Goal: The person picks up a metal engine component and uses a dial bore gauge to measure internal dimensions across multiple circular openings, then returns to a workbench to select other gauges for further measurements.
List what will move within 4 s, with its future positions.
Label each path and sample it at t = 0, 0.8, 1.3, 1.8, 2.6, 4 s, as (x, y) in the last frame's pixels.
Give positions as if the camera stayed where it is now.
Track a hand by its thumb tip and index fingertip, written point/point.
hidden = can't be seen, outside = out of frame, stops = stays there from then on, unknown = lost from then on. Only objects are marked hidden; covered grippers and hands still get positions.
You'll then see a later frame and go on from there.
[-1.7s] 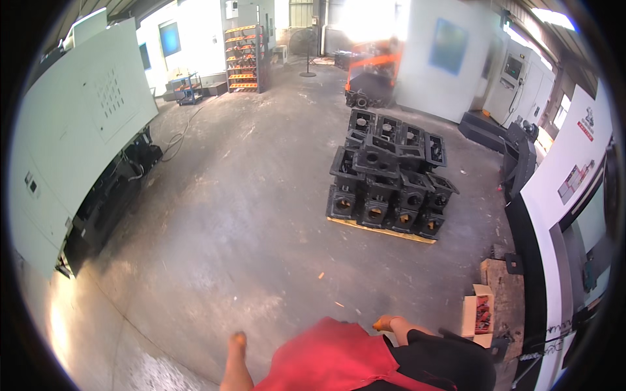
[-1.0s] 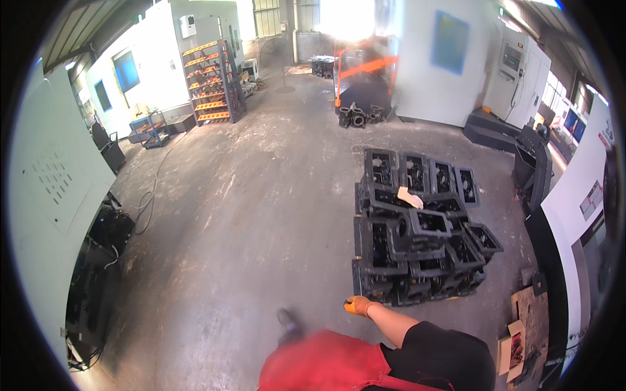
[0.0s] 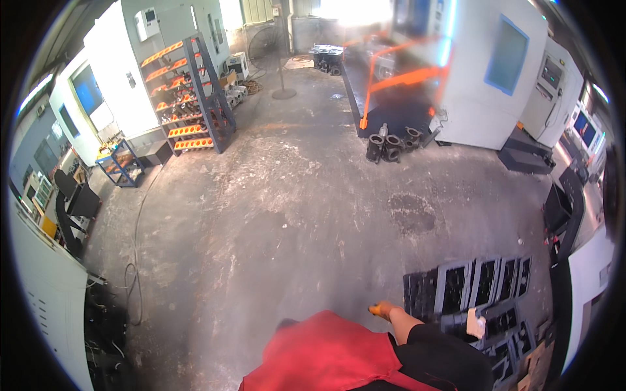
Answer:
left hand: (256, 350)/(258, 351) (237, 125)/(241, 127) (252, 160)/(252, 164) (253, 75)/(254, 76) (281, 92)/(281, 94) (309, 62)/(308, 64)
right hand: (369, 309)/(374, 309) (342, 187)/(347, 193) (317, 112)/(319, 116) (323, 103)/(326, 107) (328, 67)/(331, 69) (285, 46)/(284, 47)

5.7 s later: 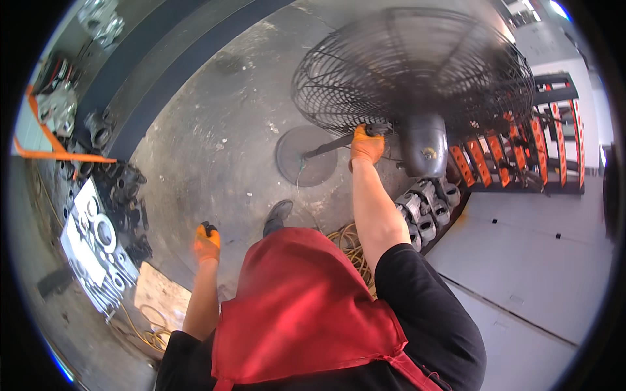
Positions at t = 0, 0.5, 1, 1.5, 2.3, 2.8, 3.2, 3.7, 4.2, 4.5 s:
black pedestal fan: (411, 98) (369, 85) (345, 104) (340, 82) (333, 89) (333, 91) (324, 96) (328, 90) (340, 74) (340, 74)
left hand: (207, 228)/(203, 224) (238, 267)/(232, 263) (262, 302)/(257, 300) (297, 328)/(291, 328) (312, 332)/(305, 332) (312, 338)/(304, 338) (310, 336)/(302, 336) (307, 329)/(299, 328) (296, 325)/(292, 324) (285, 325)/(283, 324)
right hand: (358, 120)/(367, 127) (340, 142)/(346, 141) (343, 169)/(343, 162) (352, 151)/(347, 143) (380, 174)/(370, 164) (382, 171)/(374, 162) (383, 174)/(375, 166) (385, 175)/(378, 168) (410, 187)/(407, 181) (406, 242)/(406, 237)

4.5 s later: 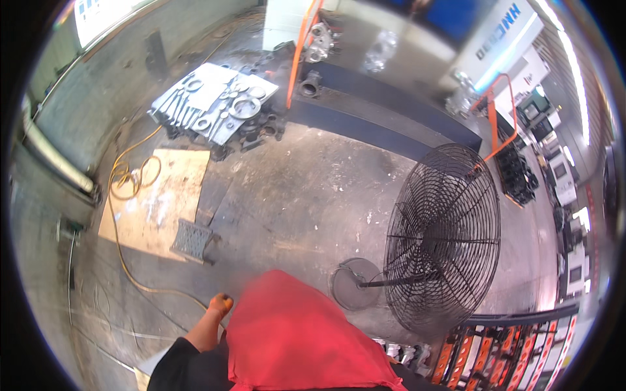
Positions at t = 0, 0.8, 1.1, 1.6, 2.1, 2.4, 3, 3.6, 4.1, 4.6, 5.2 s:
silver machined engine component: (379, 52) (379, 52) (379, 52) (379, 52) (379, 52) (379, 51) (378, 54) (362, 68) (284, 119) (214, 171) (194, 172)
left hand: (231, 299)/(227, 298) (210, 253)/(208, 253) (234, 217)/(229, 217) (273, 117)/(271, 120) (276, 115)/(277, 120) (302, 132)/(305, 136) (336, 124)/(333, 127) (343, 147)/(339, 154) (331, 196)/(328, 199) (332, 228)/(332, 230) (207, 265)/(207, 266)
right hand: (382, 355)/(383, 354) (337, 202)/(342, 208) (349, 133)/(351, 136) (378, 91)/(379, 93) (371, 37)/(373, 30) (377, 38)/(378, 39) (382, 46)/(383, 47) (362, 50)/(363, 52) (281, 102)/(283, 102) (195, 160)/(203, 160) (179, 162)/(189, 161)

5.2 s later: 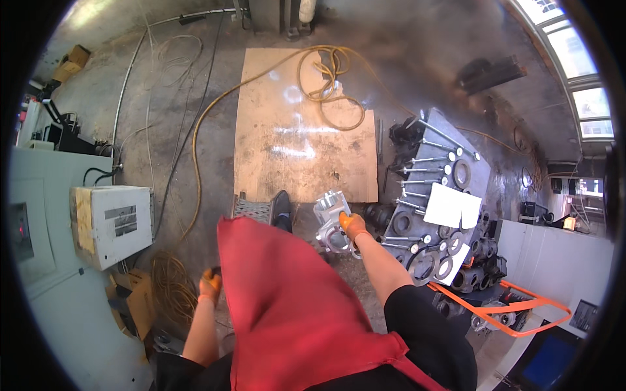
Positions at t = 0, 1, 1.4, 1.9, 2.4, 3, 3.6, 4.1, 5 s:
silver machined engine component: (334, 223) (343, 194) (344, 195) (345, 205) (339, 203) (345, 196) stops
dial bore gauge: (408, 239) (408, 239) (408, 239) (408, 239) (408, 239) (408, 239) (401, 246) (404, 248) (381, 243)
left hand: (218, 274)/(219, 268) (331, 182)/(336, 176) (348, 164)/(355, 159) (353, 181)/(362, 182) (343, 182)/(350, 182) (351, 177)/(355, 177) (349, 188)/(353, 183) (346, 188)/(351, 182) (351, 190)/(362, 183)
right hand: (341, 211)/(346, 219) (353, 186)/(361, 185) (367, 193)/(374, 192) (376, 229)/(385, 232) (346, 202)/(358, 206) (380, 221)/(387, 223) (404, 243)/(403, 250) (412, 233)/(413, 239) (371, 236)/(373, 238)

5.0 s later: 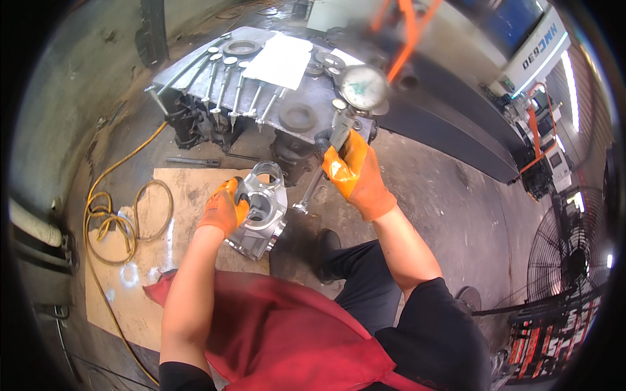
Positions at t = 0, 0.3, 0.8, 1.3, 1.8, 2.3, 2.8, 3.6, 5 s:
silver machined engine component: (259, 210) (255, 211) (255, 206) (255, 208) (257, 212) (256, 213) (252, 212) (250, 198) (256, 208)
dial bore gauge: (337, 137) (325, 154) (299, 161) (294, 168) (286, 168) (283, 161) (311, 154) (338, 162) (295, 164)
left hand: (243, 200)/(233, 182) (234, 207)/(227, 185) (241, 212)/(243, 186) (244, 214)/(245, 191) (243, 211)/(242, 190) (243, 211)/(243, 190) (234, 208)/(231, 192) (243, 208)/(235, 198) (243, 214)/(242, 190)
right hand: (325, 149)/(330, 148) (303, 168)/(305, 157) (277, 177)/(277, 155) (271, 188)/(267, 167) (263, 189)/(258, 170) (256, 186)/(253, 165) (315, 143)/(318, 124) (359, 147)/(359, 137) (271, 179)/(272, 157)

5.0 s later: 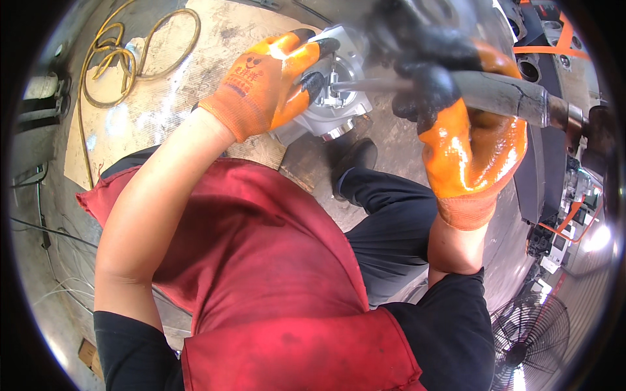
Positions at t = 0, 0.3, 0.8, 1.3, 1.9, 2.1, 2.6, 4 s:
silver machined engine component: (333, 90) (336, 89) (332, 90) (336, 88) (311, 103) (308, 111) (333, 89) (328, 94)
dial bore gauge: (489, 95) (487, 88) (478, 79) (482, 61) (424, 52) (415, 45) (498, 104) (468, 56)
left hand: (301, 85)/(319, 50) (300, 86)/(319, 53) (302, 88)/(319, 58) (303, 92)/(319, 63) (292, 95)/(310, 67) (291, 95)/(310, 68) (298, 90)/(320, 56) (295, 88)/(315, 64)
right hand: (433, 80)/(455, 45) (437, 79)/(456, 39) (419, 66)/(426, 33) (407, 70)/(415, 40) (387, 76)/(396, 70) (384, 73)/(399, 63) (417, 106)/(434, 67) (413, 67)/(421, 27)

